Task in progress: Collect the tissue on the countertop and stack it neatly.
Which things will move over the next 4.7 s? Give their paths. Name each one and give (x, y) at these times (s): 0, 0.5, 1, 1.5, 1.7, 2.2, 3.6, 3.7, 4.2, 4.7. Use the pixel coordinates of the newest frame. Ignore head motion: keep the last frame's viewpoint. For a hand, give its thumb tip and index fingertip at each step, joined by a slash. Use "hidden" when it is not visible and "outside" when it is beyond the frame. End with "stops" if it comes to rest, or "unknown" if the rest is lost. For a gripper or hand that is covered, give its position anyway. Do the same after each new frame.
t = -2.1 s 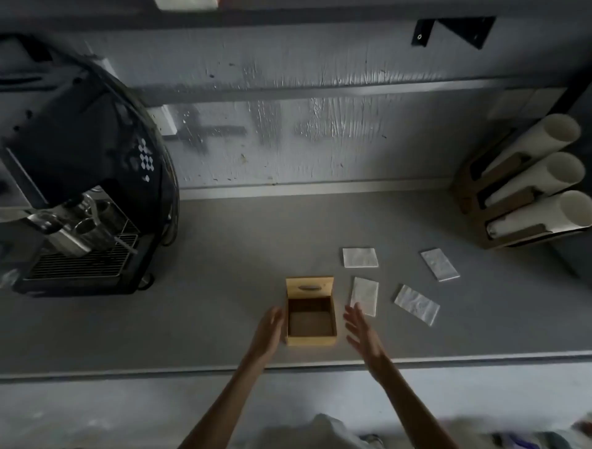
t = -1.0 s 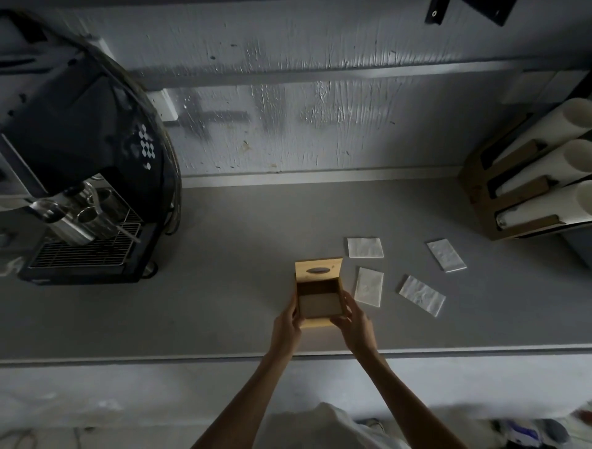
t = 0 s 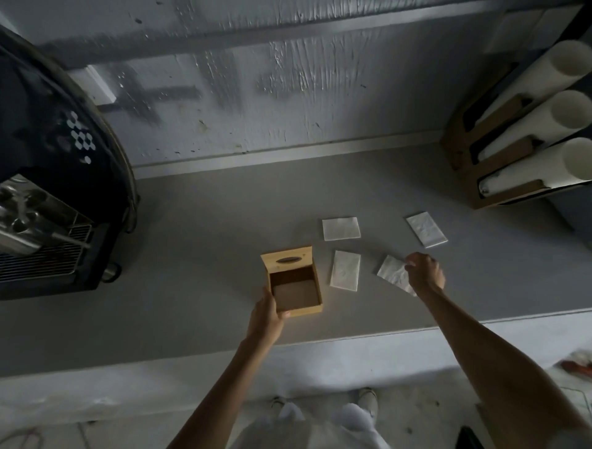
folded white tissues: (398, 274) (399, 275) (341, 269) (338, 265) (338, 265) (339, 270) (345, 238) (345, 245) (346, 251) (408, 226)
right hand: (409, 268)/(406, 263) (408, 270)/(410, 266) (352, 271)/(356, 271) (346, 272)/(348, 274) (349, 271)/(350, 272) (355, 269)/(354, 264) (346, 236)/(346, 232) (347, 243)/(348, 237) (347, 249)/(350, 240) (412, 230)/(414, 223)

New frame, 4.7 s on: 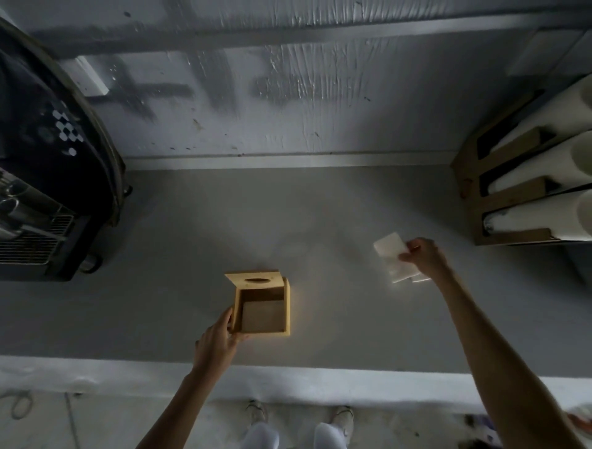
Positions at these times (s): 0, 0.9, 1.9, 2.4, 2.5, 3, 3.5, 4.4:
folded white tissues: (396, 257) (374, 285) (349, 343) (350, 347) stops
left hand: (246, 331)/(230, 308) (250, 334)/(233, 309) (345, 343)/(338, 335) (337, 351)/(338, 338) (336, 352)/(338, 338) (345, 352)/(340, 336) (333, 348)/(334, 340) (348, 353)/(341, 334)
right hand: (400, 261)/(405, 253) (380, 288)/(390, 281) (364, 342)/(368, 319) (363, 358)/(367, 329) (363, 361)/(368, 329) (369, 354)/(360, 340) (369, 358)/(364, 346) (367, 360)/(377, 330)

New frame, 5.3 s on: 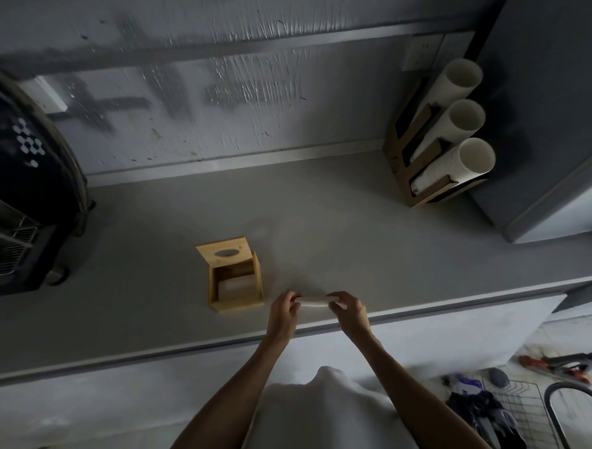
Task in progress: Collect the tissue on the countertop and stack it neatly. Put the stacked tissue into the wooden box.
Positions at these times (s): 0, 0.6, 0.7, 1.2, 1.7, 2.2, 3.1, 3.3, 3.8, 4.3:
folded white tissues: (315, 302) (305, 305) (300, 306) (253, 300) (227, 284) (231, 287) (229, 287) (231, 286) (225, 286) hidden
left hand: (300, 302)/(301, 297) (287, 305)/(287, 301) (281, 306)/(281, 302) (234, 300)/(234, 298) (215, 279)/(216, 277) (234, 309)/(220, 303) (231, 304)/(226, 287) (224, 310)/(228, 301) (217, 294)/(217, 292) (219, 300)/(215, 294)
right hand: (331, 305)/(327, 298) (325, 305)/(323, 299) (321, 308)/(318, 303) (278, 300)/(279, 291) (247, 270)/(248, 268) (242, 280)/(242, 284) (247, 298)/(239, 288) (247, 302)/(240, 298) (239, 285)/(240, 276) (214, 284)/(217, 286)

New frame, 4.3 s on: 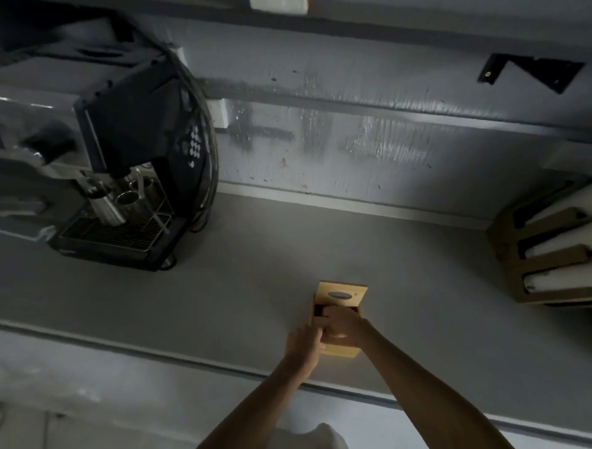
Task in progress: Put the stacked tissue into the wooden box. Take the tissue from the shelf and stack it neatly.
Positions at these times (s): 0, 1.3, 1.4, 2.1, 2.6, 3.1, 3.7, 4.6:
left hand: (322, 342)/(316, 332) (320, 327)/(319, 320) (320, 328)/(317, 322) (328, 323)/(320, 303) (327, 322)/(324, 303) (310, 317)/(309, 309) (291, 125)/(297, 101) (203, 10)/outside
right hand: (322, 323)/(321, 326) (344, 324)/(341, 321) (345, 331)/(345, 325) (351, 331)/(355, 317) (368, 330)/(364, 320) (380, 324)/(375, 316) (383, 172)/(377, 136) (329, 97)/(345, 22)

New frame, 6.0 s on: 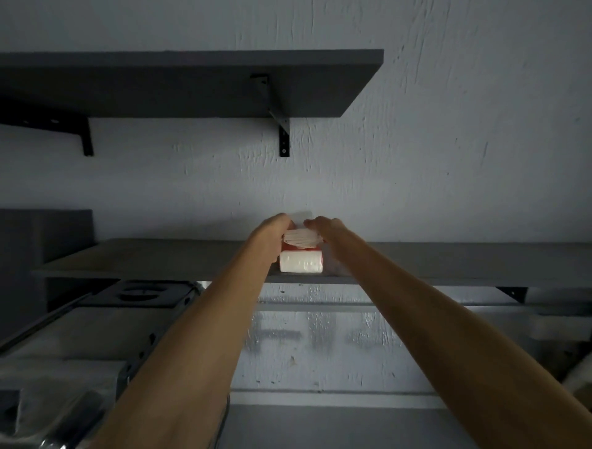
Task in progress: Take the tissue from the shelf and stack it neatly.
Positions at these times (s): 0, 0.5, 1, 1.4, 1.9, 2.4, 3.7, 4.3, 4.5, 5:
thick stack of white tissues: (302, 238) (350, 338) outside outside outside outside outside outside outside outside
left hand: (297, 229)/(298, 235) (346, 371)/(335, 338) outside outside outside outside outside outside outside outside
right hand: (306, 223)/(313, 232) (362, 383)/(360, 325) outside outside outside outside outside outside outside outside

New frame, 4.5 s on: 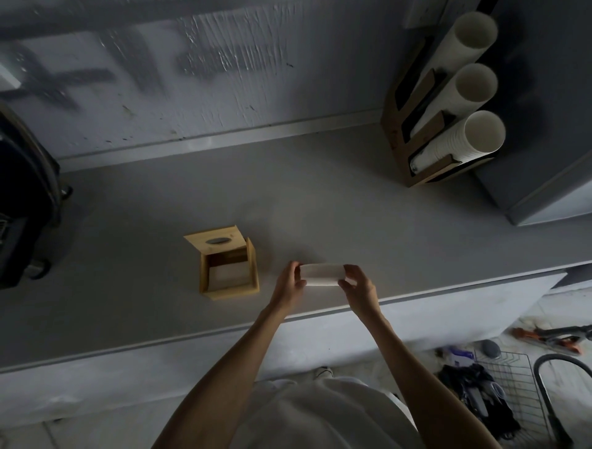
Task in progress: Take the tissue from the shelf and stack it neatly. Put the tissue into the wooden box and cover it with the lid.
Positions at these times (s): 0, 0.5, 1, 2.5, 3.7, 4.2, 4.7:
thick stack of white tissues: (322, 274) (316, 273) (242, 266) (223, 270) (225, 276) (225, 275) (220, 273)
left hand: (305, 281)/(304, 269) (296, 275)/(295, 272) (224, 267)/(216, 266) (207, 282)/(206, 277) (211, 279)/(212, 280) (210, 280)/(210, 280) (215, 270)/(210, 263)
right hand: (342, 283)/(343, 269) (337, 276)/(335, 270) (261, 264)/(265, 256) (240, 267)/(241, 258) (208, 272)/(217, 269) (211, 275)/(215, 267) (228, 272)/(228, 268)

